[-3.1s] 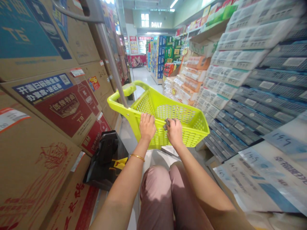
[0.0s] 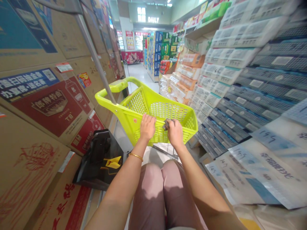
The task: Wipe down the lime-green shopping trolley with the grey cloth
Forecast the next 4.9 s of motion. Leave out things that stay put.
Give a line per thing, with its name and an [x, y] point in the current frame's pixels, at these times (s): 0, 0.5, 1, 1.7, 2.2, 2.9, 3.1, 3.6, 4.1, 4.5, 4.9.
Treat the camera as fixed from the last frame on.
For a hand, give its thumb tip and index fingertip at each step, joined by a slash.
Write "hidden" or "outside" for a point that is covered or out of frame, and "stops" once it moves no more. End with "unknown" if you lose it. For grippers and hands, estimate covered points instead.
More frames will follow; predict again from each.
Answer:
grey cloth: [167, 125] [157, 122] [167, 125] [166, 124] [180, 127] [172, 125] [182, 129] [165, 122] [176, 126] [168, 124] [174, 126]
left hand: [155, 120]/[156, 121] [155, 121]/[156, 122] [152, 119]/[153, 120] [164, 121]/[164, 124] [166, 121]/[166, 123] [166, 122]/[165, 123] [165, 121]/[164, 123] [163, 123]/[165, 122] [166, 122]/[165, 123] stops
right hand: [169, 126]/[167, 121] [157, 123]/[155, 118] [168, 125]/[167, 120] [167, 124]/[166, 119] [179, 127]/[183, 119] [175, 127]/[173, 121] [181, 130]/[182, 123] [166, 124]/[162, 118] [176, 127]/[175, 121] [169, 125]/[166, 119] [176, 126]/[174, 121]

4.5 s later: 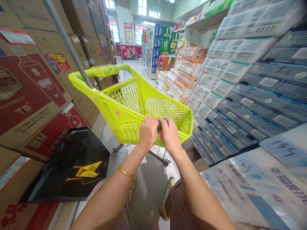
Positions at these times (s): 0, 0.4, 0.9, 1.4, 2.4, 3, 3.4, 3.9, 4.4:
lime-green shopping trolley: [137, 109] [138, 108] [141, 107] [142, 107] [143, 106] [143, 107] [143, 106] [144, 105] [145, 105]
grey cloth: [160, 126] [167, 128] [168, 130] [163, 128] [162, 128] [164, 130] [166, 132] [166, 135] [167, 134]
left hand: [158, 124]/[161, 124] [159, 123]/[159, 124] [161, 127]/[163, 124] [160, 126]/[162, 126] [160, 126]/[162, 126] [162, 126]/[164, 127] [159, 125]/[161, 125] [154, 124]/[158, 122] [161, 129]/[165, 125]
right hand: [161, 127]/[158, 119] [169, 129]/[167, 123] [168, 131]/[168, 125] [164, 130]/[161, 123] [163, 130]/[160, 123] [165, 131]/[162, 125] [167, 133]/[164, 127] [167, 136]/[164, 130] [168, 133]/[165, 128]

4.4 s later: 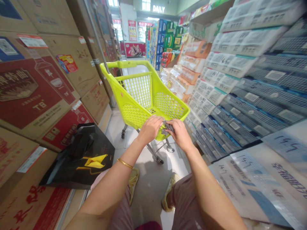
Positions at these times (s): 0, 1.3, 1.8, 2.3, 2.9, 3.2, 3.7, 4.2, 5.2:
lime-green shopping trolley: [146, 101] [140, 101] [138, 100] [138, 100] [139, 101] [139, 101] [139, 100] [139, 99] [139, 102]
grey cloth: [167, 128] [167, 133] [162, 134] [164, 133] [160, 134] [161, 132] [158, 136] [156, 137] [167, 129]
left hand: [161, 124]/[165, 120] [163, 128]/[166, 124] [161, 127]/[165, 124] [161, 127]/[165, 125] [159, 127]/[163, 125] [159, 127]/[163, 125] [158, 126]/[162, 124] [157, 127]/[163, 125] [159, 130]/[161, 130]
right hand: [168, 128]/[165, 123] [165, 137]/[164, 133] [159, 140]/[157, 137] [162, 136]/[159, 132] [160, 139]/[155, 136] [160, 136]/[155, 134] [158, 140]/[153, 138] [159, 140]/[154, 138] [169, 131]/[166, 124]

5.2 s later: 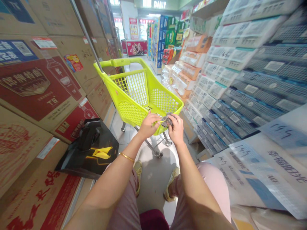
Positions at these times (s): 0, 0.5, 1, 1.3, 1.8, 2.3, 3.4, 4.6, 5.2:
lime-green shopping trolley: [141, 96] [140, 98] [141, 98] [144, 99] [152, 98] [152, 98] [153, 97] stops
grey cloth: [167, 121] [160, 124] [157, 126] [158, 129] [156, 127] [154, 126] [152, 123] [162, 120] [154, 122]
left hand: [160, 122]/[162, 122] [153, 122]/[154, 124] [150, 124]/[151, 127] [150, 126]/[151, 130] [150, 123]/[150, 128] [149, 125]/[152, 127] [150, 123]/[151, 126] stops
right hand: [169, 123]/[167, 117] [160, 124]/[158, 120] [158, 126]/[155, 123] [159, 129]/[157, 126] [157, 128]/[154, 125] [155, 131]/[153, 120] [150, 129]/[149, 120] [162, 122]/[160, 118] [153, 125]/[151, 122]

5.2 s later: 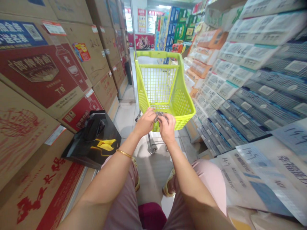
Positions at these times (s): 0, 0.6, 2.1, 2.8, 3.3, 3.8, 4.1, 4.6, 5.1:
grey cloth: [161, 117] [174, 119] [163, 123] [160, 129] [161, 122] [158, 131] [160, 122] [158, 126] [161, 122]
left hand: [155, 118]/[158, 120] [156, 129]/[159, 124] [156, 125]/[157, 124] [155, 124]/[157, 125] [154, 125]/[155, 127] [153, 124]/[154, 125] [151, 124]/[153, 126] stops
right hand: [159, 121]/[157, 117] [172, 125]/[170, 122] [163, 125]/[160, 123] [159, 133]/[155, 132] [161, 123]/[158, 122] [157, 134]/[153, 132] [162, 123]/[159, 121] [157, 130]/[153, 129] [162, 123]/[158, 121]

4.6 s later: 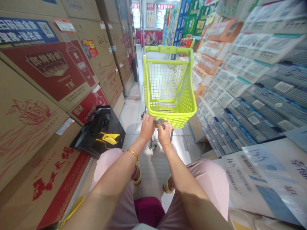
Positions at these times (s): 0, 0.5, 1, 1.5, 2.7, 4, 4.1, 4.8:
grey cloth: [161, 123] [164, 118] [161, 124] [165, 118] [164, 122] [163, 120] [163, 119] [160, 114]
left hand: [153, 120]/[156, 121] [152, 121]/[155, 122] [151, 120]/[155, 120] [154, 120]/[156, 118] [158, 116]/[162, 110] [153, 125]/[157, 121] stops
right hand: [159, 127]/[156, 125] [164, 119]/[161, 117] [160, 127]/[156, 125] [165, 120]/[162, 118] [163, 128]/[163, 121] [163, 127]/[159, 127] [163, 126]/[159, 126] [162, 121]/[158, 119]

